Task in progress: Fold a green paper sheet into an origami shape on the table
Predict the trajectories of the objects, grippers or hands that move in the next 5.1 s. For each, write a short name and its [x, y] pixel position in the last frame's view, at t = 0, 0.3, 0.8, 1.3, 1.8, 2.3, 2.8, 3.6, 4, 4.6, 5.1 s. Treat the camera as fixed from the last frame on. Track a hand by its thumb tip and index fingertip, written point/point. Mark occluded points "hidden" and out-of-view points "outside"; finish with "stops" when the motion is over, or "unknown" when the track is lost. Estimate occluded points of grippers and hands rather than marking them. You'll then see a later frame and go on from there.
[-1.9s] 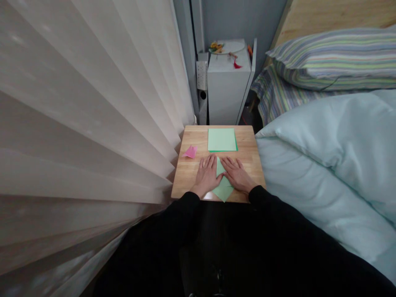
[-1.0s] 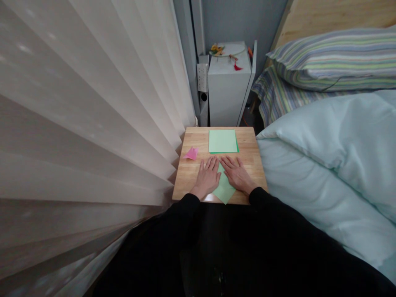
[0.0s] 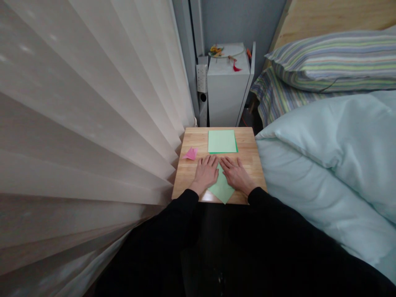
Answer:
light green folded origami paper: [222, 183] [222, 183] [222, 183] [222, 183] [222, 183] [222, 184] [222, 184] [223, 172] [219, 176] [223, 178] [224, 179]
left hand: [219, 170]/[220, 158] [219, 170]/[220, 159] [218, 170]/[220, 160] [216, 171]/[224, 165] [221, 174]/[223, 164] [222, 176]/[222, 162] [220, 173]/[222, 162] [217, 172]/[218, 159] [212, 166]/[206, 152] [212, 176]/[222, 163] [216, 180]/[224, 167]
right hand: [225, 172]/[218, 161] [225, 171]/[219, 161] [227, 172]/[219, 164] [229, 174]/[219, 166] [233, 177]/[223, 174] [226, 176]/[221, 167] [225, 179]/[223, 172] [224, 178]/[226, 167] [223, 179]/[220, 165] [227, 176]/[224, 162] [227, 175]/[224, 163]

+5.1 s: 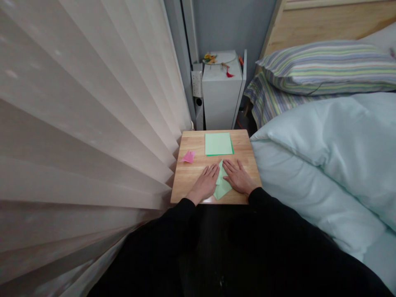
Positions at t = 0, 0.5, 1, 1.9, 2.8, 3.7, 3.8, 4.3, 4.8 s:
left hand: [214, 182]/[221, 169] [212, 181]/[221, 166] [212, 179]/[217, 163] [221, 183]/[221, 168] [220, 174]/[223, 167] stops
right hand: [225, 177]/[221, 165] [225, 176]/[220, 165] [223, 174]/[219, 163] [224, 173]/[221, 162] [224, 173]/[220, 163] [228, 169]/[224, 161] [228, 169]/[224, 161] [228, 169]/[223, 161] [228, 172]/[218, 162]

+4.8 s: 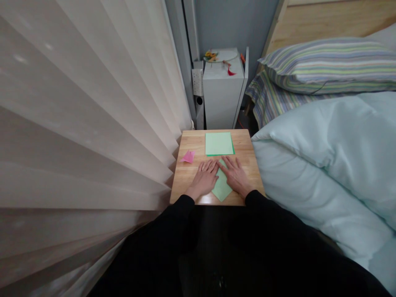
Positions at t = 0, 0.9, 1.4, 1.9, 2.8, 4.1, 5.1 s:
left hand: [218, 176]/[220, 164] [218, 175]/[221, 165] [218, 172]/[221, 161] [217, 171]/[221, 163] [216, 172]/[222, 161] [217, 171]/[221, 162] [216, 166]/[219, 159]

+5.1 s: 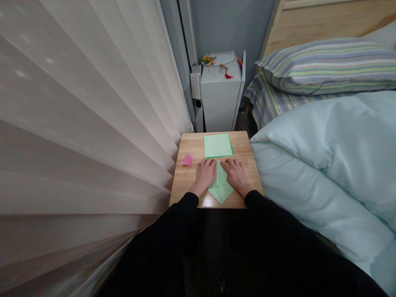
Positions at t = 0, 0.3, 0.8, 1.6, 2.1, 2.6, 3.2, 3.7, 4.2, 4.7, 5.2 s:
light green folded origami paper: [221, 184] [221, 184] [221, 184] [220, 184] [221, 184] [221, 184] [220, 184] [220, 184] [219, 185] [215, 189] [214, 190]
left hand: [215, 168]/[218, 162] [216, 173]/[219, 166] [214, 173]/[221, 165] [215, 170]/[219, 163] [216, 175]/[219, 167] [216, 178]/[219, 171] [214, 177]/[218, 175] [210, 179]/[216, 177] [208, 177]/[215, 176] [212, 184]/[212, 176] [211, 183]/[212, 180]
right hand: [228, 171]/[220, 163] [228, 171]/[221, 162] [229, 171]/[221, 163] [229, 171]/[221, 163] [229, 171]/[221, 163] [229, 170]/[221, 163] [225, 175]/[217, 169] [225, 175]/[217, 169] [224, 175]/[217, 168] [222, 179]/[222, 178] [218, 183]/[214, 176]

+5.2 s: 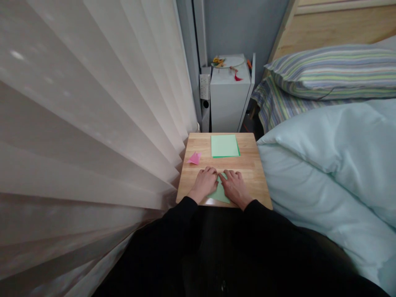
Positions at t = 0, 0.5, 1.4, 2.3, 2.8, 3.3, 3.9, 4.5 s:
light green folded origami paper: [220, 189] [220, 187] [218, 166] [225, 165] [225, 165] [224, 164] [233, 168] [235, 184]
left hand: [217, 182]/[218, 179] [214, 177]/[216, 177] [209, 164]/[219, 158] [217, 164]/[220, 158] [227, 167]/[224, 155] [224, 164]/[224, 155] [229, 165]/[231, 156] [236, 176]/[229, 152]
right hand: [224, 182]/[219, 176] [226, 179]/[224, 173] [228, 169]/[223, 163] [231, 162]/[228, 160] [229, 162]/[225, 158] [226, 165]/[224, 158] [234, 161]/[239, 150] [232, 163]/[234, 151]

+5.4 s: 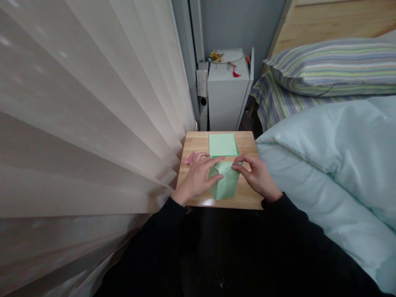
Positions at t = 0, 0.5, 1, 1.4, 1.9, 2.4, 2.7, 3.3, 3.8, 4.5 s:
light green folded origami paper: [225, 179] [225, 180] [224, 186] [225, 187] [221, 187] [220, 189] [223, 182] [223, 179] [224, 177] [227, 185]
left hand: [225, 177]/[225, 158] [221, 177]/[220, 164] [223, 173]/[220, 170] [224, 174]/[220, 172] [225, 177]/[221, 172] [225, 175]/[224, 168] [229, 175]/[228, 169] [224, 167]/[221, 164] [221, 164]/[218, 163] [227, 167]/[226, 169]
right hand: [232, 165]/[233, 167] [230, 175]/[229, 169] [229, 175]/[227, 173] [226, 178]/[225, 175] [225, 180]/[225, 176] [224, 179]/[226, 181] [225, 172]/[230, 175] [231, 165]/[235, 165] [233, 163]/[236, 163] [226, 171]/[230, 174]

